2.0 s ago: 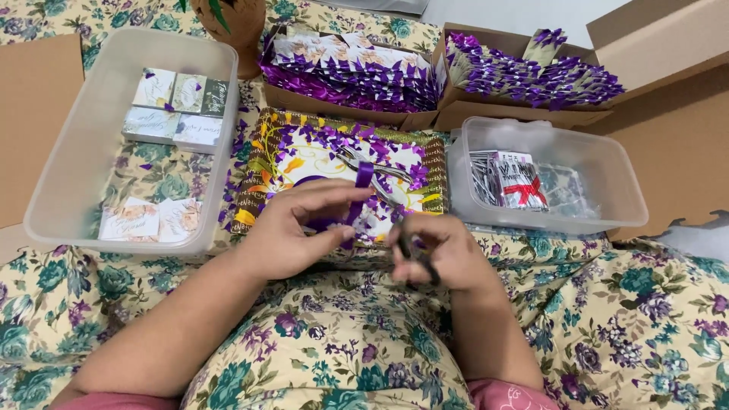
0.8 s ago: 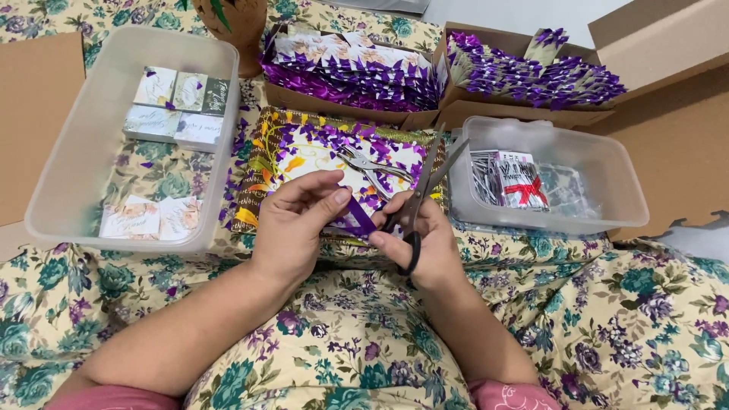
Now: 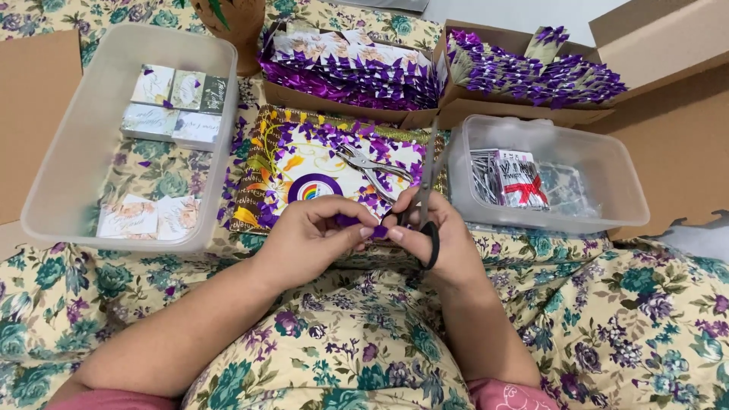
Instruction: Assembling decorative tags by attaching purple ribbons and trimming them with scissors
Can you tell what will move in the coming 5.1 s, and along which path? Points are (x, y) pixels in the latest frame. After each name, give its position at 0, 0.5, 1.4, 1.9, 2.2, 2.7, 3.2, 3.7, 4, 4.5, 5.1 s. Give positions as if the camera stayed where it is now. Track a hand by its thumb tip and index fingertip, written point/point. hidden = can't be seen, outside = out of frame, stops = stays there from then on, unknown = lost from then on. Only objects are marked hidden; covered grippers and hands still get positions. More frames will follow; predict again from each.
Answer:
black-handled scissors: (423, 205) (426, 202) (424, 202) (395, 241) (388, 243) (386, 238) (388, 235) (409, 196) (392, 198) (371, 196) (373, 196)
purple ribbon piece: (371, 229) (377, 230) (356, 228) (334, 224) (334, 229) (331, 225) (332, 225) (327, 208) (333, 207) (356, 232) (370, 242)
left hand: (365, 234)/(371, 223) (365, 231)/(373, 223) (364, 236)/(367, 231) (352, 233)/(352, 233) (351, 239)/(352, 240) (344, 237)/(351, 238) (346, 234)/(353, 229) (335, 215)/(349, 194) (334, 217)/(336, 211) (368, 257)/(368, 226) (346, 254)/(351, 253)
right hand: (392, 229)/(398, 206) (389, 230)/(404, 209) (386, 226)/(401, 208) (393, 284)/(396, 237) (383, 287)/(388, 240) (381, 263)/(397, 238) (380, 255)/(398, 234) (411, 245)/(413, 179) (408, 230)/(411, 215) (401, 216)/(388, 200) (393, 237)/(387, 217)

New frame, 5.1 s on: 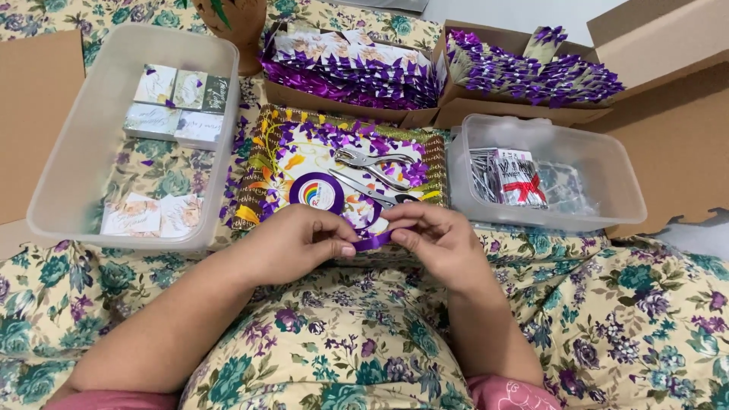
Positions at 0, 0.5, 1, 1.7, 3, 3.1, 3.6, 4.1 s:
purple ribbon piece: (371, 240) (371, 241) (372, 221) (368, 219) (371, 231) (371, 232) (367, 239) (371, 240)
left hand: (347, 252)/(352, 251) (347, 259)/(355, 252) (361, 222)/(361, 209) (364, 223)/(363, 203) (362, 244)/(368, 216) (362, 243)/(368, 217) (359, 243)/(365, 221) (361, 246)/(366, 228)
right hand: (394, 235)/(388, 215) (387, 249)/(386, 241) (378, 231)/(381, 220) (372, 240)/(381, 208) (382, 248)/(387, 212) (382, 249)/(384, 220) (379, 243)/(377, 231) (377, 235)/(377, 231)

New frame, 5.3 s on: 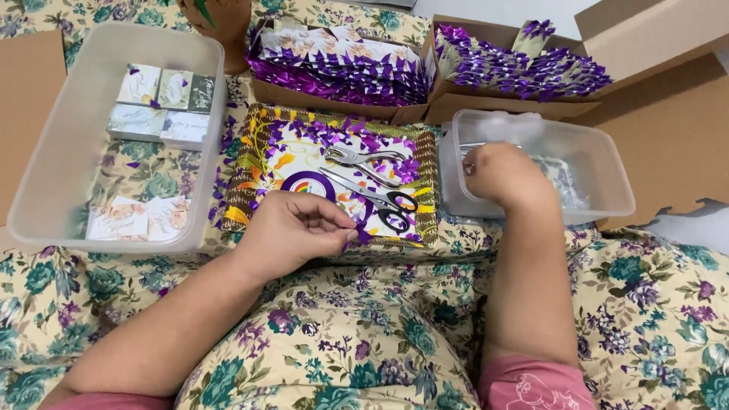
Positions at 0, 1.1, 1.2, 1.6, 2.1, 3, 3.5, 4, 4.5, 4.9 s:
purple ribbon piece: (360, 231) (361, 221) (362, 217) (356, 213) (354, 216) (365, 221) (361, 215) (358, 212) (361, 217) (363, 217)
silver twist tie: hidden hidden hidden hidden hidden hidden (394, 182) (375, 200) (379, 199) (362, 196)
left hand: (345, 242)/(348, 226) (348, 229)/(349, 213) (347, 228)/(345, 211) (344, 221)/(340, 208) (344, 218)/(342, 204) (356, 224)/(352, 207) (350, 223)/(345, 208) (348, 218)/(342, 203) (347, 228)/(343, 210) (351, 225)/(347, 208)
right hand: (472, 179)/(470, 172) (473, 160)/(454, 181) (421, 190)/(404, 206) (358, 224)/(358, 249) (359, 225)/(363, 248) (367, 236)/(385, 260) (381, 209)/(368, 221) (377, 204)/(383, 187) (384, 202)/(389, 173) (374, 215)/(372, 189)

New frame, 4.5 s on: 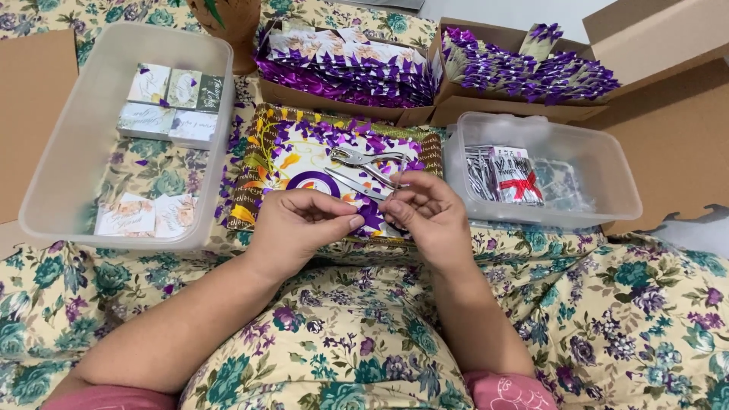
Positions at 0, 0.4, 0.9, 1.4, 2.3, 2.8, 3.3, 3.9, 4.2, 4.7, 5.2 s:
purple ribbon piece: (368, 216) (369, 217) (367, 220) (371, 217) (364, 220) (365, 220) (365, 225) (361, 233) (363, 229) (356, 210) (351, 214)
silver twist tie: (385, 199) (368, 196) (359, 196) (359, 201) (369, 240) (371, 243) (370, 225) (362, 226) (358, 227) stops
left hand: (354, 228)/(350, 209) (358, 224)/(354, 208) (356, 226)/(352, 209) (362, 226)/(359, 210) (354, 228)/(354, 214) (354, 228)/(353, 211) (351, 232)/(355, 217) (353, 227)/(353, 212) (359, 237)/(358, 209) (346, 219)/(344, 194) (345, 219)/(349, 193)
right hand: (391, 202)/(396, 173) (380, 215)/(379, 189) (374, 222)/(366, 191) (366, 228)/(363, 192) (372, 221)/(369, 210) (375, 221)/(369, 205) (377, 216)/(373, 206) (375, 220)/(368, 217) (372, 223)/(365, 228) (361, 233)/(365, 225) (360, 238)/(359, 224)

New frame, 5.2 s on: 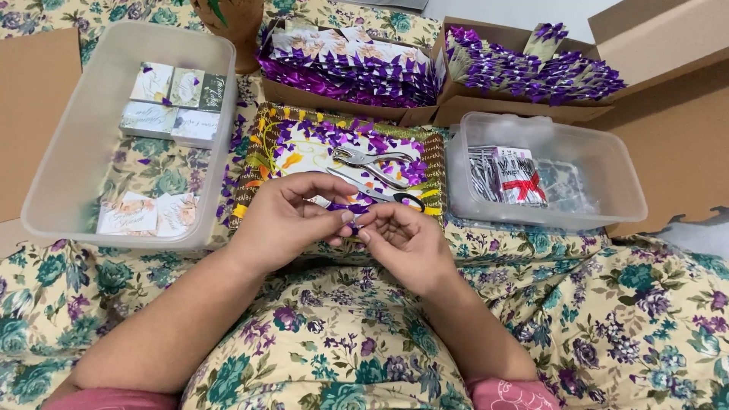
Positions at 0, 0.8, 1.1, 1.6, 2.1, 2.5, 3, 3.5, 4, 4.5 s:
left hand: (346, 218)/(350, 192) (346, 219)/(350, 194) (349, 218)/(349, 186) (352, 213)/(352, 181) (348, 212)/(349, 182) (347, 211)/(349, 184) (345, 209)/(348, 181) (349, 213)/(353, 187) (349, 213)/(344, 174) (351, 205)/(341, 176)

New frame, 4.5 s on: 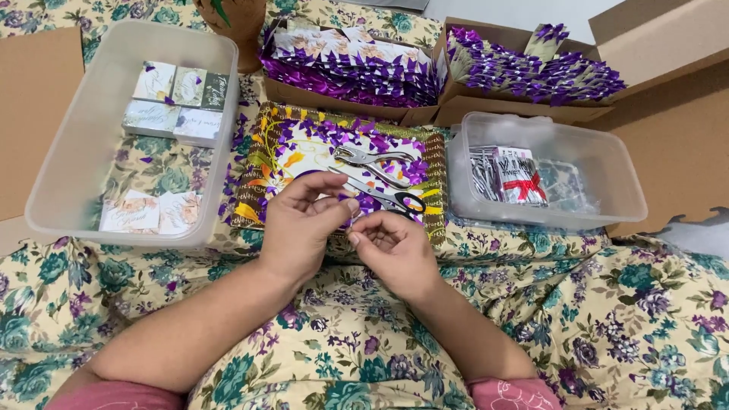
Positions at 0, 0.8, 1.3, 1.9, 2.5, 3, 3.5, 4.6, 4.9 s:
purple ribbon piece: (358, 210) (359, 211) (363, 210) (366, 212) (366, 217) (365, 221) (363, 231) (366, 235) (369, 216)
silver twist tie: (353, 221) (358, 218) (361, 222) (361, 226) (363, 231) (371, 221) (372, 237) (374, 241) (365, 235)
left hand: (352, 205)/(343, 176) (352, 211)/(353, 201) (354, 214)/(356, 202) (356, 217)/(355, 204) (357, 220)/(356, 210) (356, 216)/(363, 208) (355, 228)/(360, 229) (359, 235)/(365, 232) (353, 220)/(359, 224)
right hand: (351, 242)/(350, 231) (357, 237)/(359, 225) (356, 237)/(357, 231) (357, 243)/(359, 236) (357, 246)/(359, 241) (377, 223)/(376, 213) (374, 228)/(372, 222) (375, 230)/(373, 222) (391, 214)/(381, 205)

